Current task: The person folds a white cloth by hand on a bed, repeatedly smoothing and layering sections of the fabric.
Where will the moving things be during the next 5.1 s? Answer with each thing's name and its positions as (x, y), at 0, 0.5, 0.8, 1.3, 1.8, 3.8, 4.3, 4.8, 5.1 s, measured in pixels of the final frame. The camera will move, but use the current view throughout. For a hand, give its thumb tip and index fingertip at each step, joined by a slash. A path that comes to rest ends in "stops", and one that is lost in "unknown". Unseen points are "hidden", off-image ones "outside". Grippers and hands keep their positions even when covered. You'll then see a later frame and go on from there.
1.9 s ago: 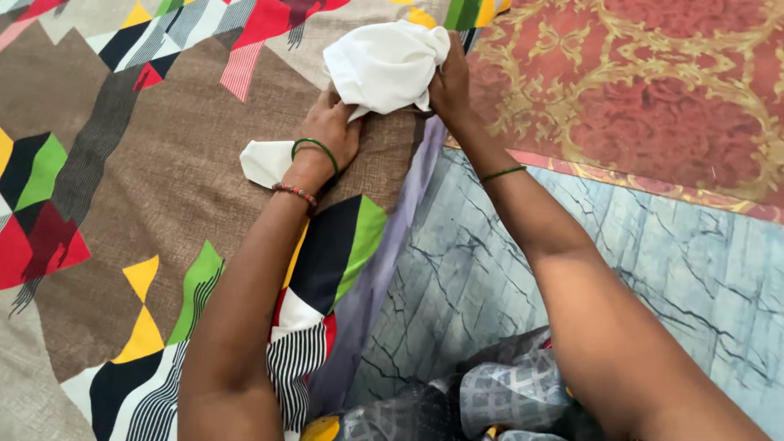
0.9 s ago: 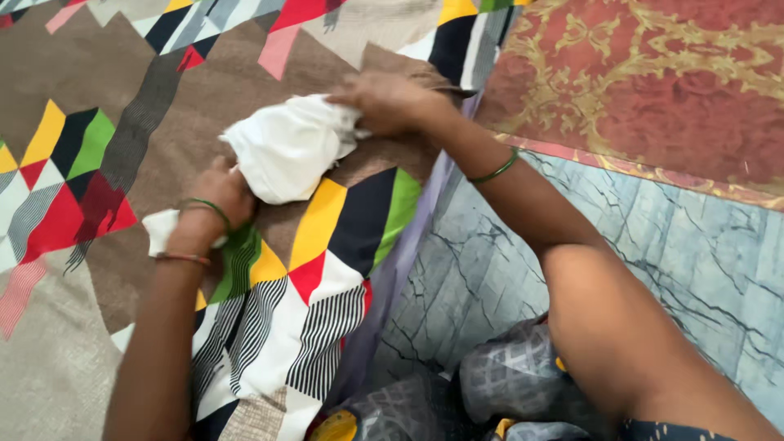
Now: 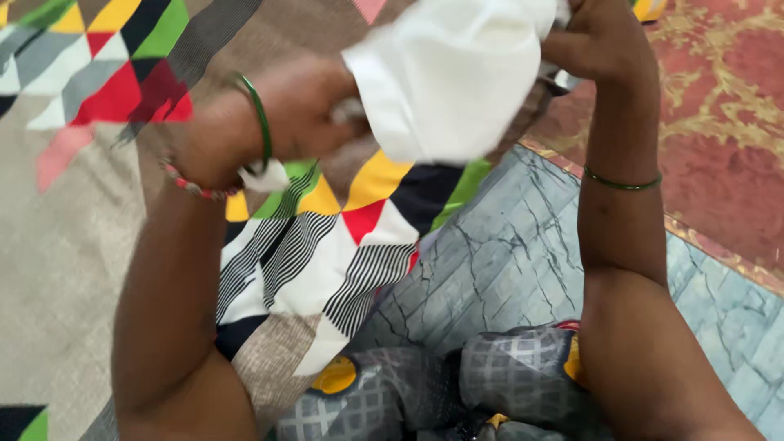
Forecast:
white cloth: (451, 76) (329, 117) (332, 109) (376, 118) (307, 138) (365, 79) (342, 80) (328, 82) (395, 214)
left hand: (363, 117)/(376, 96) (294, 89)/(282, 95) (332, 125)/(306, 90) (334, 142)/(308, 129) (279, 146)/(266, 121) (317, 133)/(313, 118) (303, 106)/(290, 109) (317, 114)/(300, 89) (385, 239)/(376, 223)
right hand: (509, 55)/(500, 31) (395, 145)/(373, 93) (379, 140)/(360, 94) (437, 132)/(411, 92) (355, 162)/(330, 117) (446, 75)/(419, 58) unknown

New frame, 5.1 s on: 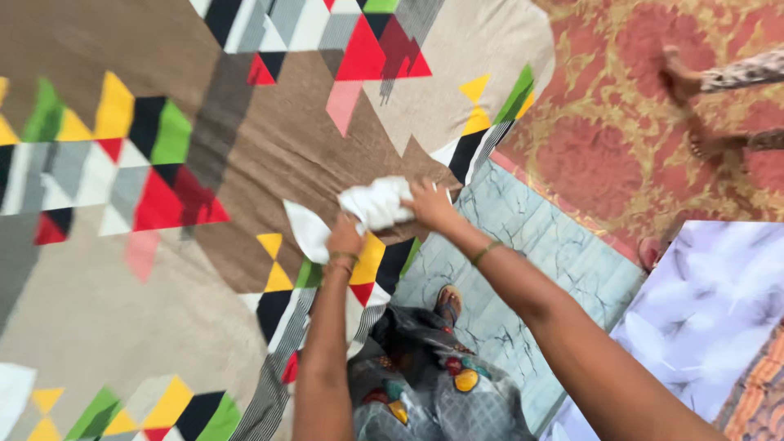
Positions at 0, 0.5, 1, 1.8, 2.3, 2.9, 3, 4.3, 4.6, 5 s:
white cloth: (371, 205) (407, 400) (270, 402) outside (435, 408) (527, 395) (523, 376) (494, 179) (541, 380) (590, 206)
left hand: (367, 225)/(356, 211) (365, 427)/(352, 381) outside/(223, 425) outside outside/(384, 433) (524, 440)/(501, 397) (511, 424)/(486, 384) (463, 274)/(441, 239) (532, 395)/(529, 374) (526, 267)/(514, 237)
right hand: (416, 210)/(403, 203) (468, 403)/(454, 367) (311, 410)/(292, 372) outside/(422, 430) (500, 421)/(475, 390) (573, 400)/(538, 376) (583, 394)/(548, 366) (559, 291)/(550, 259) (572, 361)/(556, 350) (680, 280)/(672, 240)

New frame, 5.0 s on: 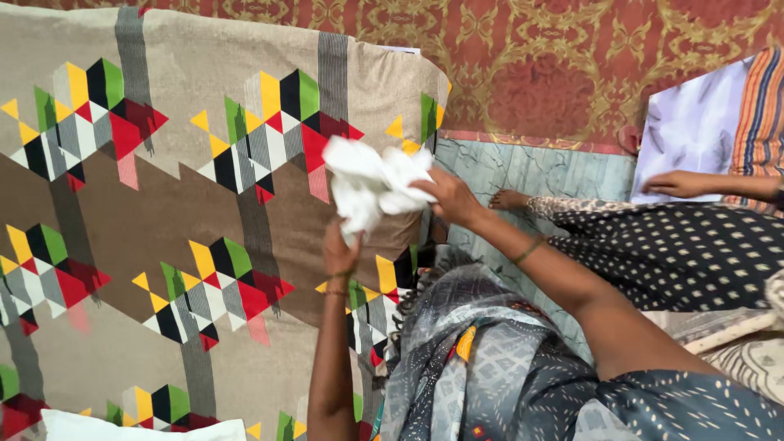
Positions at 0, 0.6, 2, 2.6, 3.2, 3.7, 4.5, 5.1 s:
white cloth: (372, 181) (413, 251) (259, 244) (350, 352) (230, 260) (366, 276) (372, 219) (201, 58)
left hand: (362, 231)/(346, 217) (419, 277)/(407, 267) (276, 308)/(259, 298) (361, 387)/(352, 376) (279, 314)/(263, 309) (374, 340)/(362, 321) (369, 251)/(356, 236) (258, 147)/(234, 128)
right hand: (438, 202)/(413, 185) (435, 240)/(428, 235) (354, 257)/(317, 253) (375, 320)/(354, 325) (333, 274)/(299, 277) (393, 255)/(370, 253) (383, 194)/(365, 198) (283, 73)/(248, 55)

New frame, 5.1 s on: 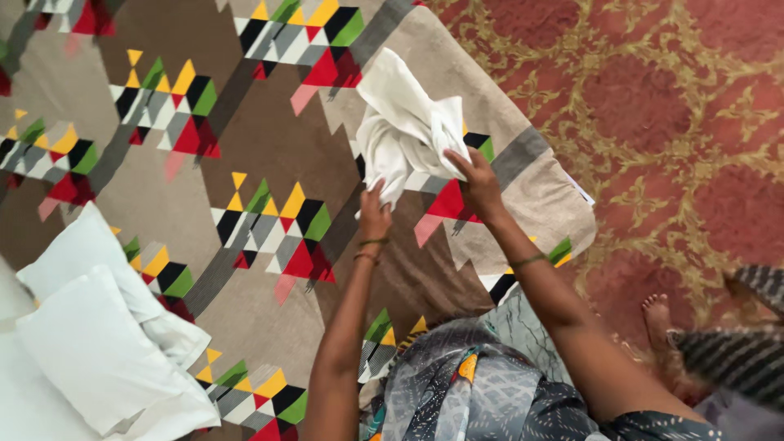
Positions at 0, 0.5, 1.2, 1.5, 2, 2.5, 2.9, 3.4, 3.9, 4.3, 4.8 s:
white cloth: (407, 129) (447, 318) (305, 262) (382, 406) (248, 352) (347, 414) (317, 401) (234, 321) (329, 422) (201, 348) (344, 439)
left hand: (387, 207)/(383, 183) (415, 338)/(420, 315) (302, 325)/(293, 308) outside/(363, 437) (223, 388)/(175, 389) (331, 430)/(330, 419) outside/(301, 424) (258, 389)/(240, 376) outside (250, 398)/(234, 389) outside
right hand: (458, 183)/(446, 158) (484, 333)/(473, 312) (385, 289)/(362, 273) (404, 386)/(384, 370) (311, 334)/(286, 318) (362, 414)/(354, 400) (339, 393)/(310, 369) (320, 347)/(307, 340) (344, 377)/(331, 372) (276, 374)/(255, 368) (377, 423)/(366, 416)

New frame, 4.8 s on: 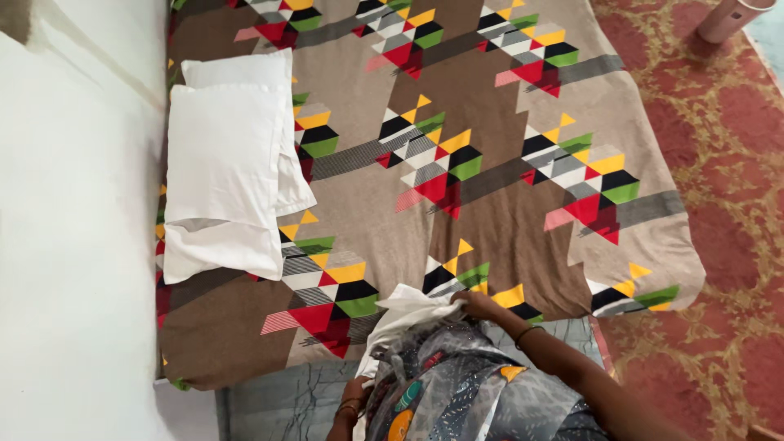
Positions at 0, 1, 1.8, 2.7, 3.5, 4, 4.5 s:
white cloth: (407, 314) (374, 231) (301, 329) (290, 326) (279, 309) (262, 252) (334, 314)
left hand: (381, 375)/(379, 365) (321, 272)/(330, 257) (257, 353)/(256, 350) (250, 364)/(236, 343) (251, 349)/(257, 331) (203, 294)/(208, 279) (286, 335)/(291, 326)
right hand: (453, 311)/(444, 302) (427, 255)/(428, 236) (338, 310)/(350, 289) (327, 306)/(313, 292) (311, 329)/(305, 314) (312, 258)/(298, 236) (352, 333)/(360, 308)

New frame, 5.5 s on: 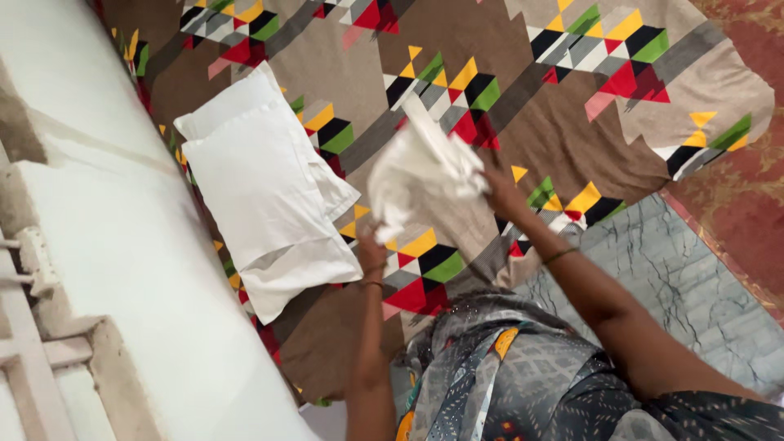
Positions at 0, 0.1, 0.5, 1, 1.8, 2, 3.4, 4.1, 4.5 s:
white cloth: (419, 165) (444, 214) (453, 287) (445, 124) (443, 170) (442, 120) (440, 285) (493, 62) (495, 249)
left hand: (380, 241)/(384, 218) (406, 278)/(412, 258) (417, 325)/(419, 307) (415, 197)/(417, 176) (397, 222)/(399, 205) (424, 199)/(421, 181) (415, 331)/(415, 331) (426, 163)/(428, 143) (472, 276)/(467, 272)
right hand: (481, 195)/(473, 169) (485, 235)/(476, 211) (488, 262)/(474, 245) (501, 163)/(494, 137) (497, 165)/(490, 143) (488, 167)/(483, 143) (477, 297)/(468, 281) (568, 117)/(563, 92) (520, 262)/(518, 246)

